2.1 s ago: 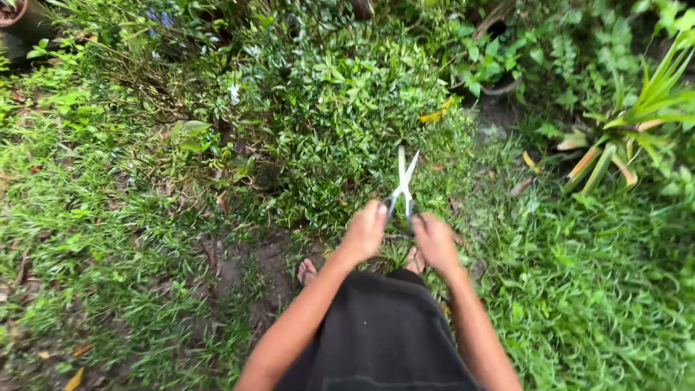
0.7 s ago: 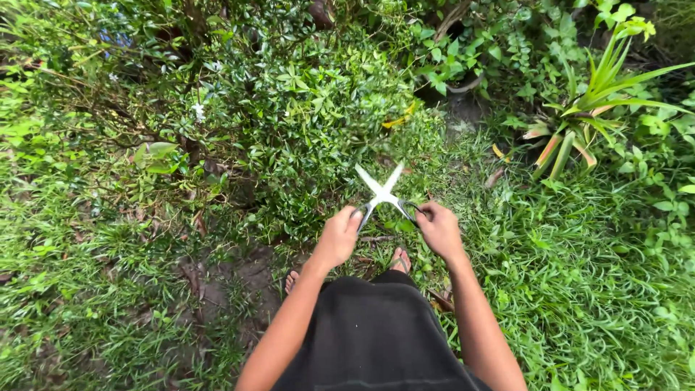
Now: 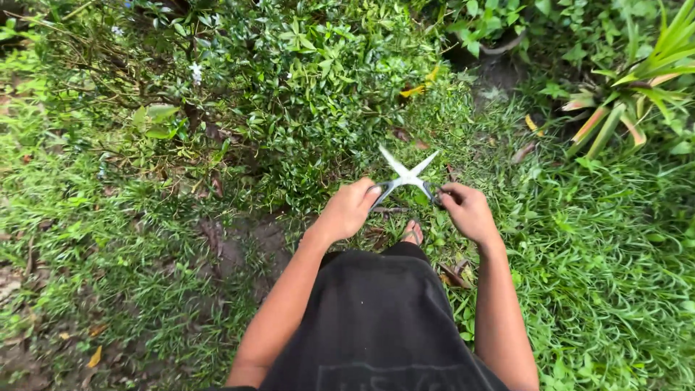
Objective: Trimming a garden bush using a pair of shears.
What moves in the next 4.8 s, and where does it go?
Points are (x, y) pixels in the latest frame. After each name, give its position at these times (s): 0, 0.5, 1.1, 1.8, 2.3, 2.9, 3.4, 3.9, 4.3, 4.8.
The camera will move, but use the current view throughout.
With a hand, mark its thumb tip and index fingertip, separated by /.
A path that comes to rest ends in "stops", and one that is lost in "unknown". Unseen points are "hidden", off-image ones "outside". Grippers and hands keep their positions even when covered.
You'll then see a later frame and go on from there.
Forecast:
black-handled metal shears: (408, 178) (417, 121) (431, 131) (431, 115) (439, 78) (450, 78) (484, 142) (487, 148) (483, 189) (464, 190)
left hand: (377, 190)/(369, 197) (402, 143)/(394, 151) (412, 154)/(406, 159) (414, 139)/(411, 148) (419, 98)/(418, 117) (447, 100)/(450, 112) (475, 157)/(465, 164) (468, 172)/(460, 173) (462, 213)/(459, 211) (482, 189)/(489, 192)
right hand: (442, 197)/(440, 191) (419, 159)/(420, 161) (453, 164)/(450, 163) (443, 155)/(444, 154) (470, 115)/(464, 109) (471, 106)/(476, 111) (498, 170)/(500, 171) (528, 153)/(520, 146) (515, 167)/(507, 164) (490, 183)/(489, 177)

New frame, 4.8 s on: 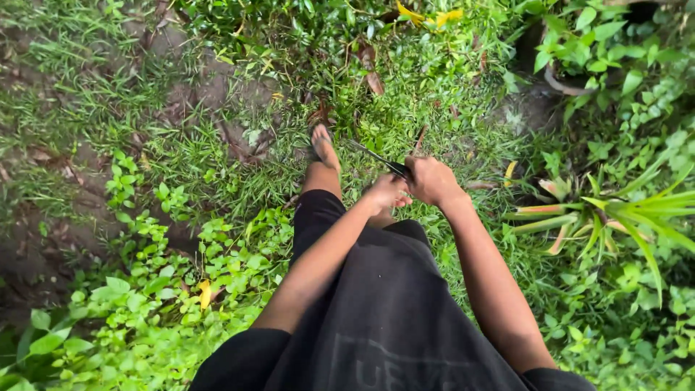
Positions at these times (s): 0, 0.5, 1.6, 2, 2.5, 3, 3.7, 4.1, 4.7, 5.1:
black-handled metal shears: (389, 164) (403, 154) (394, 160) (390, 160) (368, 141) (373, 149) (395, 175) (405, 146) (404, 180) (394, 134)
left hand: (406, 178)/(410, 185) (420, 173)/(421, 177) (397, 161)/(412, 164) (407, 163)/(415, 173) (378, 164)/(375, 164) (387, 159)/(385, 158) (370, 190)/(368, 195) (387, 161)/(384, 167) (384, 193)/(378, 200) (375, 154)/(372, 163)
right hand: (405, 176)/(410, 171) (414, 159)/(424, 153) (400, 169)/(403, 156) (409, 186)/(407, 160) (388, 139)/(391, 134) (381, 162)/(378, 151) (414, 192)/(422, 188) (399, 172)/(403, 179) (427, 194)/(428, 184) (421, 152)/(421, 144)

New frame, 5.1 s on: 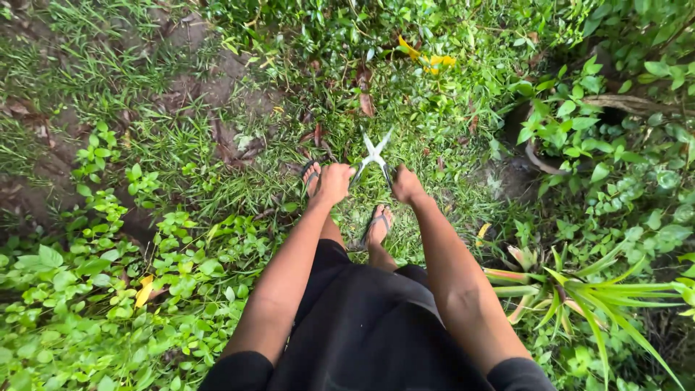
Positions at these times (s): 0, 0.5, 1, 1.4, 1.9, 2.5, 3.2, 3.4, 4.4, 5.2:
black-handled metal shears: (375, 155) (354, 170) (367, 188) (357, 146) (348, 133) (276, 48) (270, 16) (267, 29) (270, 4) outside
left hand: (352, 170)/(347, 178) (352, 188)/(355, 197) (337, 194)/(337, 193) (335, 177)/(338, 182) (324, 167)/(327, 172) (233, 62)/(235, 68) (232, 39)/(238, 47) (218, 28)/(221, 34) (238, 19)/(233, 18) outside
right hand: (397, 180)/(399, 173) (362, 189)/(368, 178) (398, 206)/(398, 202) (365, 188)/(366, 185) (364, 176)/(365, 174) (310, 89)/(316, 89) (275, 67)/(285, 69) (297, 75)/(305, 79) (254, 42)/(258, 56) outside/(219, 7)

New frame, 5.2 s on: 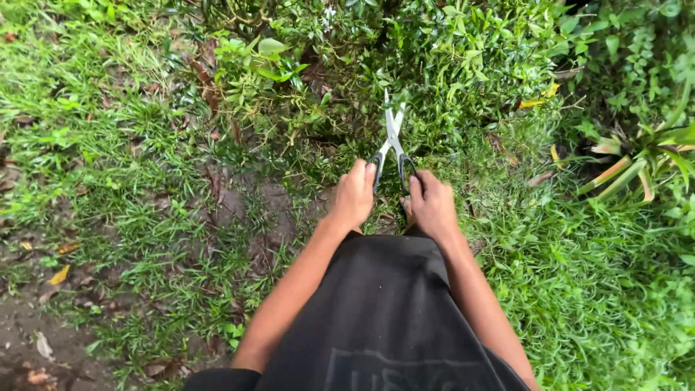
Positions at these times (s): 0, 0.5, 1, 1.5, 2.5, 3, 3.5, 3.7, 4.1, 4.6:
black-handled metal shears: (392, 139) (398, 160) (415, 169) (435, 135) (478, 109) (498, 66) (496, 70) (491, 86) (487, 85) (480, 65)
left hand: (371, 165)/(368, 179) (382, 184)/(375, 187) (382, 180)/(373, 188) (422, 162)/(414, 168) (454, 125)/(441, 136) (469, 82)/(456, 99) (467, 87)/(455, 100) (474, 99)/(462, 110) (462, 103)/(452, 121) (448, 71)/(431, 86)
right hand: (412, 178)/(411, 179) (400, 194)/(402, 199) (443, 204)/(445, 203) (444, 173)/(445, 177) (497, 148)/(496, 157) (518, 107)/(515, 123) (512, 107)/(509, 129) (485, 121)/(481, 139) (489, 129)/(487, 149) (510, 97)/(510, 119)

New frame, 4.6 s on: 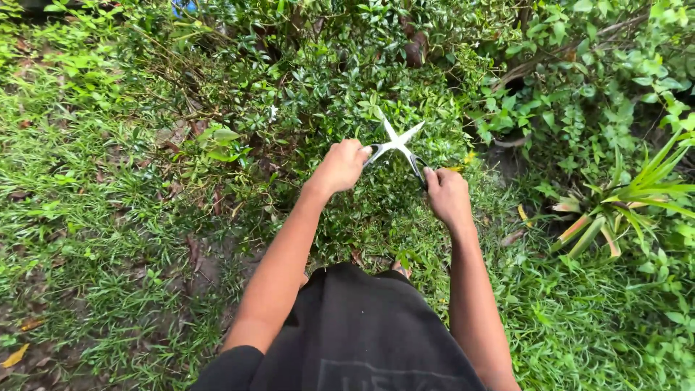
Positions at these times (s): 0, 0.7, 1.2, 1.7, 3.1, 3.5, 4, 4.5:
black-handled metal shears: (396, 143) (397, 153) (373, 149) (368, 163) (344, 148) (346, 146) (344, 148) (349, 119)
left hand: (368, 149)/(358, 161) (379, 172)/(375, 187) (355, 174)/(355, 191) (339, 180)/(339, 195) (334, 171)/(341, 182) (339, 173)/(347, 185) (322, 170)/(323, 189) (339, 139)/(346, 154)
right hand: (427, 169)/(433, 186) (408, 188)/(409, 204) (403, 179)/(406, 192) (408, 177)/(415, 191) (360, 176)/(366, 192) (365, 175)/(370, 192) (377, 172)/(383, 188) (364, 156)/(366, 174)

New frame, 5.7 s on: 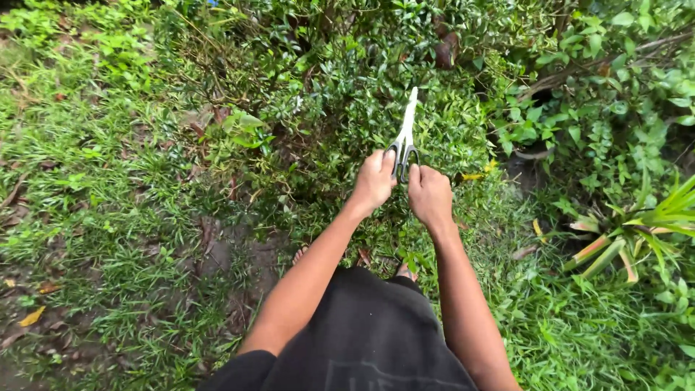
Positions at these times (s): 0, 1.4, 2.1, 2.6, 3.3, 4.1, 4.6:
black-handled metal shears: (405, 136) (401, 122) (380, 185) (330, 166) (340, 147) (417, 172) (444, 180)
left hand: (391, 153)/(392, 168) (381, 141)/(382, 159) (351, 201)/(347, 219) (309, 198)/(314, 211) (318, 177)/(323, 194) (403, 203)/(409, 215) (422, 204)/(419, 221)
right hand: (415, 163)/(417, 181) (426, 150)/(432, 162) (422, 190)/(434, 201) (350, 210)/(362, 216) (371, 184)/(384, 193) (458, 195)/(460, 207) (487, 200)/(490, 210)

